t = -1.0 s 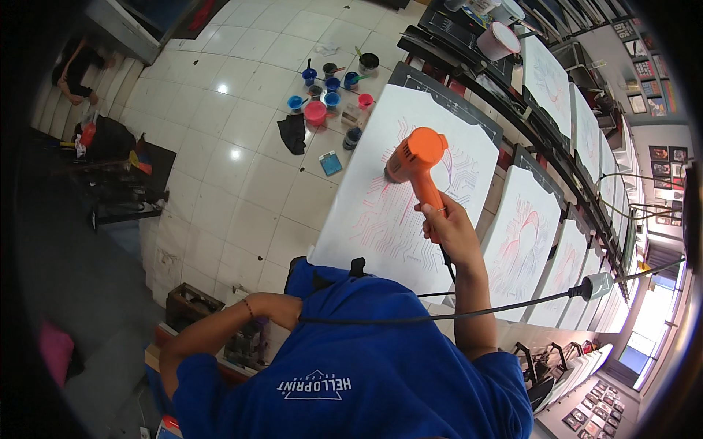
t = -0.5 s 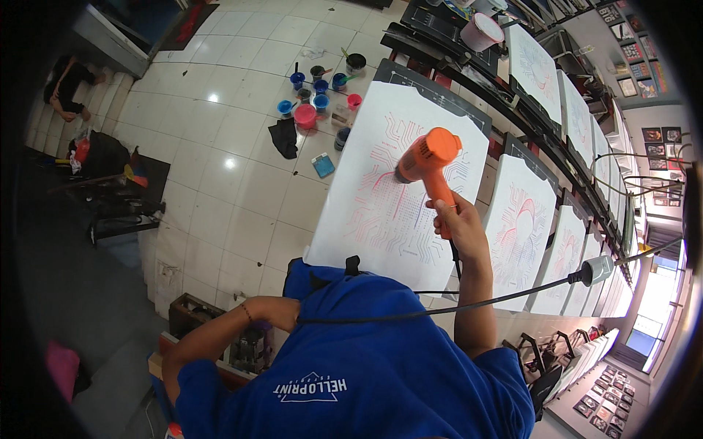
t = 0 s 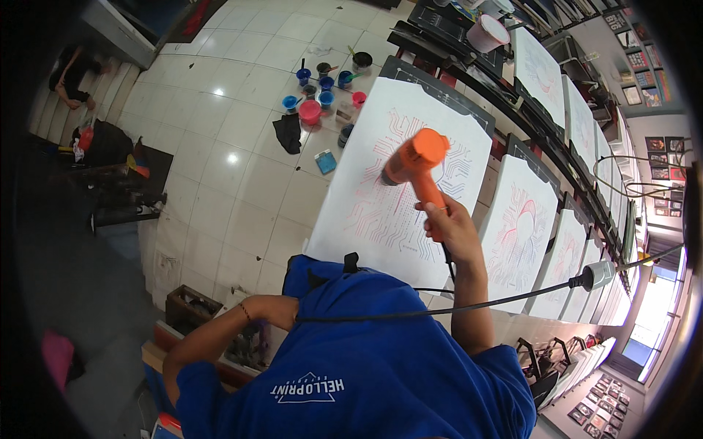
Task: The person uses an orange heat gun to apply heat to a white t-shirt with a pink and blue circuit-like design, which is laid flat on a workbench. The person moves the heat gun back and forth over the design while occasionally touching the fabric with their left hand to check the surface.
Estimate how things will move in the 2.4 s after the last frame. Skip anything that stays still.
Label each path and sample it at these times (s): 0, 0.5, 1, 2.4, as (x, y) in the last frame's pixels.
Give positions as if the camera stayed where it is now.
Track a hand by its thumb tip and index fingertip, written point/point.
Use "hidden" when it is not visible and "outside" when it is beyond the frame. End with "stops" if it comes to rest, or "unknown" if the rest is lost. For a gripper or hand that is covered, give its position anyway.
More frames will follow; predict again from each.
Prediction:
orange heat gun: (418, 161) (400, 168) (409, 185) (361, 203)
left hand: (297, 335)/(295, 328) (315, 343)/(316, 340) (316, 349)/(325, 338) (315, 344)/(308, 340)
right hand: (429, 203)/(423, 196) (418, 212)/(411, 201) (426, 227)/(418, 216) (385, 249)/(381, 237)

